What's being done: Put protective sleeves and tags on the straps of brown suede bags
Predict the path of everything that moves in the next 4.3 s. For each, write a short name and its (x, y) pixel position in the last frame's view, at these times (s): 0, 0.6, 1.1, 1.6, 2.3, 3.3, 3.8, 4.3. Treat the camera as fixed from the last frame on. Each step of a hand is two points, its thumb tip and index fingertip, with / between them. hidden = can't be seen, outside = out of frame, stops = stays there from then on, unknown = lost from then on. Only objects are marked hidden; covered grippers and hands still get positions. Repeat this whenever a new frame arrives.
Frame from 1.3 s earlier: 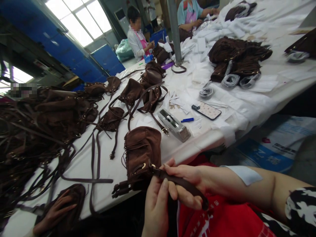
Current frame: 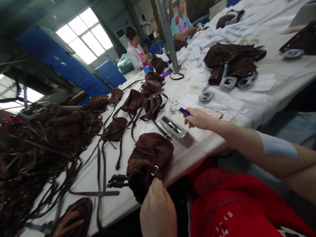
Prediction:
brown suede fringed bag with strap: (150, 162) (151, 163) (151, 163) (144, 172) (151, 169) (134, 174) (137, 173) (137, 172)
blue lighter: (185, 112) hidden hidden hidden (163, 197) (179, 198) (182, 185) (197, 184)
right hand: (186, 121)/(183, 121) (164, 165)/(177, 173) (163, 166)/(175, 175) (151, 183)/(168, 197) (153, 198)/(169, 203) (183, 204)/(188, 216) (185, 190)/(183, 198) (191, 198)/(195, 196)

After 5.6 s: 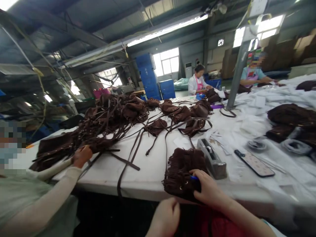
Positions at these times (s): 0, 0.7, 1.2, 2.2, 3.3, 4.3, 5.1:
brown suede fringed bag with strap: (185, 172) (180, 176) (179, 176) (177, 169) (171, 173) (177, 167) (177, 168)
blue lighter: (195, 178) (204, 178) (200, 168) (197, 172) (190, 163) hidden hidden
left hand: (177, 201)/(180, 208) (168, 196)/(166, 205) (167, 196)/(177, 199) (179, 188)/(179, 189) (185, 208)/(194, 231) (188, 200)/(194, 222) (189, 202)/(195, 224)
right hand: (199, 190)/(191, 178) (199, 179)/(200, 180) (193, 169)/(195, 174) (191, 173)/(190, 177) (187, 165)/(189, 167) (186, 186)/(191, 204) (185, 187)/(190, 204)

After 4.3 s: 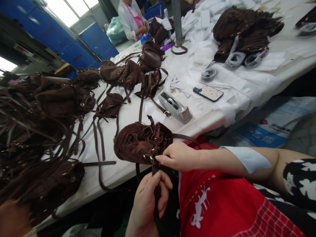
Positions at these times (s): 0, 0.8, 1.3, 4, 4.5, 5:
brown suede fringed bag with strap: (143, 142) (143, 143) (142, 143) (127, 134) stops
right hand: (154, 158)/(168, 165) (155, 159)/(167, 165) (154, 159)/(167, 166) (195, 97)/(199, 98) (198, 100)/(197, 93) (191, 122)/(193, 124)

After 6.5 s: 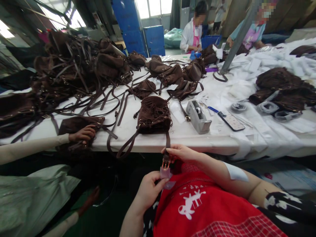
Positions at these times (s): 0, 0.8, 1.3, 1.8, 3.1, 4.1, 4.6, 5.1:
translucent protective strap sleeve: (166, 175) (167, 168) (168, 169) (168, 168) (167, 167) (167, 151) (166, 141) (166, 147)
left hand: (167, 179)/(169, 182) (169, 165)/(171, 172) (166, 161)/(172, 166) (167, 162)/(171, 170) (170, 161)/(171, 160) (167, 143)/(171, 150) (169, 127)/(167, 135) unknown
right hand: (166, 150)/(162, 153) (171, 153)/(165, 153) (172, 155)/(166, 154) (171, 155)/(167, 154) (168, 156)/(164, 156) (167, 140)/(167, 150) (169, 157)/(171, 156) (164, 147)/(166, 150)

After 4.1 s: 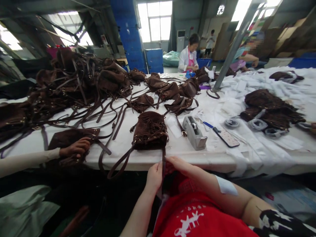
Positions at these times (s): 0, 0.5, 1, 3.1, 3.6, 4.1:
translucent protective strap sleeve: (163, 170) (163, 158) (163, 165) (161, 163) (160, 150) (160, 153)
left hand: (164, 161)/(168, 169) (166, 143)/(164, 151) unknown
right hand: (163, 157)/(164, 168) (166, 177)/(168, 175) (161, 165)/(163, 168) unknown

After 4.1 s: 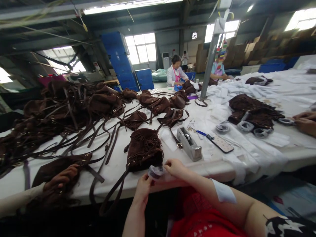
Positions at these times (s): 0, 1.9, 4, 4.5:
brown suede fringed bag with strap: (145, 150) (143, 158) (146, 144) (146, 144)
translucent protective strap sleeve: (157, 172) (163, 168) hidden hidden
left hand: (157, 174)/(156, 175) (162, 174)/(164, 172) unknown
right hand: (163, 168)/(163, 171) (163, 164)/(165, 172) (192, 126)/(194, 125) (196, 124)/(198, 123)

